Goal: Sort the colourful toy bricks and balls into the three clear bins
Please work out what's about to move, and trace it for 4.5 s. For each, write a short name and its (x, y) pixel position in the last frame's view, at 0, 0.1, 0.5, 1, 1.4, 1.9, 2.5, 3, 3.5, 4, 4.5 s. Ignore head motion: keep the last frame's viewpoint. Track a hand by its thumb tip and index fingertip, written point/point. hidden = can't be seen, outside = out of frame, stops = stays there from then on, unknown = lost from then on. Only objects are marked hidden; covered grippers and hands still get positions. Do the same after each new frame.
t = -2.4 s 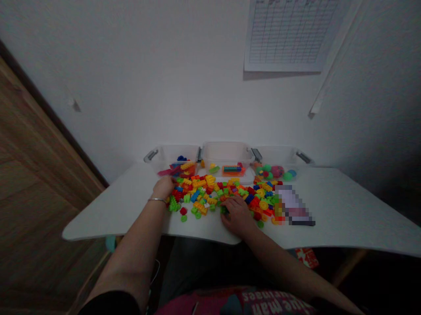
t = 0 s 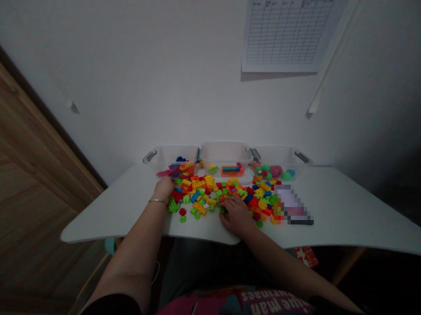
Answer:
small flat orange piece: hidden hidden (172, 180) (173, 163) (175, 162) hidden hidden hidden hidden hidden hidden
green plastic disc: (183, 219) (183, 219) (183, 219) (183, 219) (183, 219) (183, 219) hidden hidden hidden (183, 209) (186, 209)
left hand: (176, 185)/(176, 186) (176, 185)/(176, 186) (172, 186)/(175, 185) (176, 162)/(178, 159) (178, 160)/(179, 160) (182, 162)/(183, 158) (200, 208)/(193, 191) (196, 203)/(189, 186) (189, 194)/(186, 181) (182, 218)/(184, 211) (183, 213)/(188, 213)

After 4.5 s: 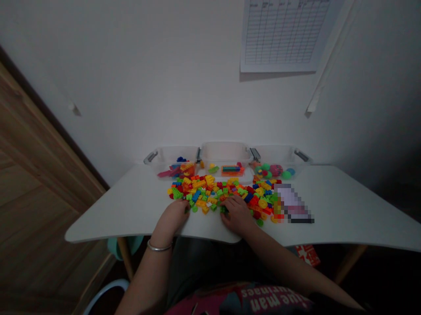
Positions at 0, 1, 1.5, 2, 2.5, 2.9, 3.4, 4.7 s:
green plastic disc: (187, 208) (178, 158) hidden hidden hidden hidden hidden hidden
green plastic disc: (195, 208) (195, 208) (195, 208) (195, 208) (195, 208) (196, 208) (198, 205) (178, 156)
left hand: (184, 212)/(189, 212) (179, 159)/(182, 154) (189, 167)/(191, 160) (186, 171)/(192, 159) (189, 207)/(189, 207) (192, 210)/(192, 209) (196, 208)/(194, 208) (180, 157)/(182, 151)

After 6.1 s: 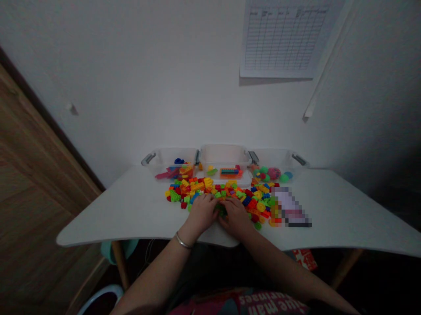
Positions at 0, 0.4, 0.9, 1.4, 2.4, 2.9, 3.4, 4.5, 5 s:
lime green plastic disc: hidden hidden hidden (214, 199) (184, 162) (182, 160) hidden hidden hidden
left hand: (216, 210)/(217, 204) (212, 205)/(214, 200) (213, 204)/(216, 204) (214, 202)/(215, 203) (186, 164)/(185, 161) (182, 161)/(182, 162) (187, 165)/(180, 155) (212, 205)/(215, 203) (214, 201)/(216, 202)

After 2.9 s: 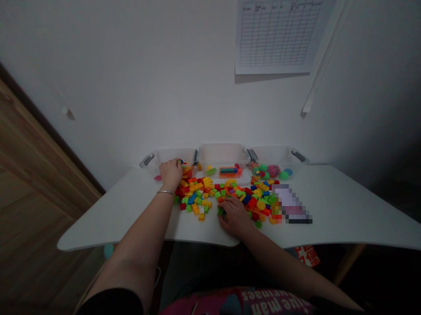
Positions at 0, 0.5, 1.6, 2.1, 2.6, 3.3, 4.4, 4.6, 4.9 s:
orange plastic disc: hidden hidden hidden (213, 197) (201, 182) (186, 163) hidden hidden hidden
left hand: (179, 163)/(180, 163) (185, 166)/(177, 156) (211, 206)/(214, 203) (213, 202)/(215, 203) (204, 187)/(204, 177) (183, 164)/(188, 161) (185, 191)/(185, 189) (185, 192)/(185, 189) (185, 192)/(183, 184)

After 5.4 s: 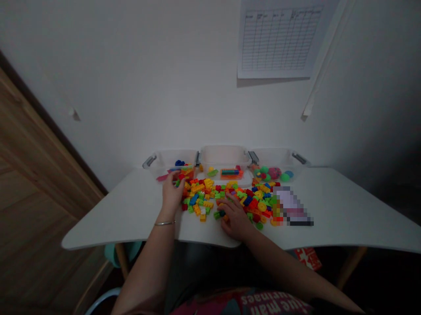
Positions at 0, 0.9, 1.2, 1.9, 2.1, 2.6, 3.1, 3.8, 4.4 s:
small yellow toy piece: hidden hidden hidden hidden hidden hidden (215, 189) (214, 157) (213, 168)
left hand: (184, 178)/(181, 172) (180, 173)/(182, 170) (177, 185)/(176, 183) unknown
right hand: (226, 220)/(218, 212) (225, 222)/(219, 213) (226, 222)/(219, 214) (225, 220)/(219, 213) (225, 220)/(219, 213) (226, 219)/(219, 212) (227, 215)/(220, 203) (228, 214)/(221, 202) (226, 216)/(219, 205)

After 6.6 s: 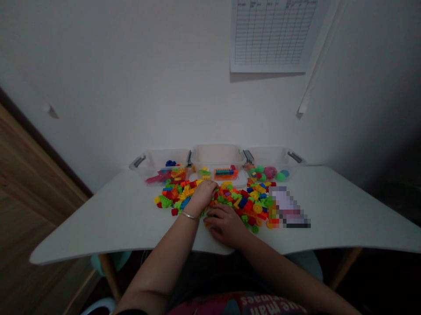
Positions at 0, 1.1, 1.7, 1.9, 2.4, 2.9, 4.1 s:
small lime green toy piece: (216, 188) (177, 164) hidden hidden hidden hidden hidden
small yellow-green ball: hidden hidden hidden hidden hidden (231, 203) (266, 173)
left hand: (215, 190)/(218, 189) (180, 168)/(181, 165) (191, 174)/(188, 165) (203, 185)/(204, 176) (210, 197)/(213, 189) (210, 199)/(214, 192) (211, 202)/(214, 198)
right hand: (211, 228)/(204, 223) (215, 228)/(205, 223) (214, 224)/(205, 215) (215, 222)/(205, 212) (214, 218)/(210, 208) (229, 204)/(224, 199) (267, 177)/(268, 176)

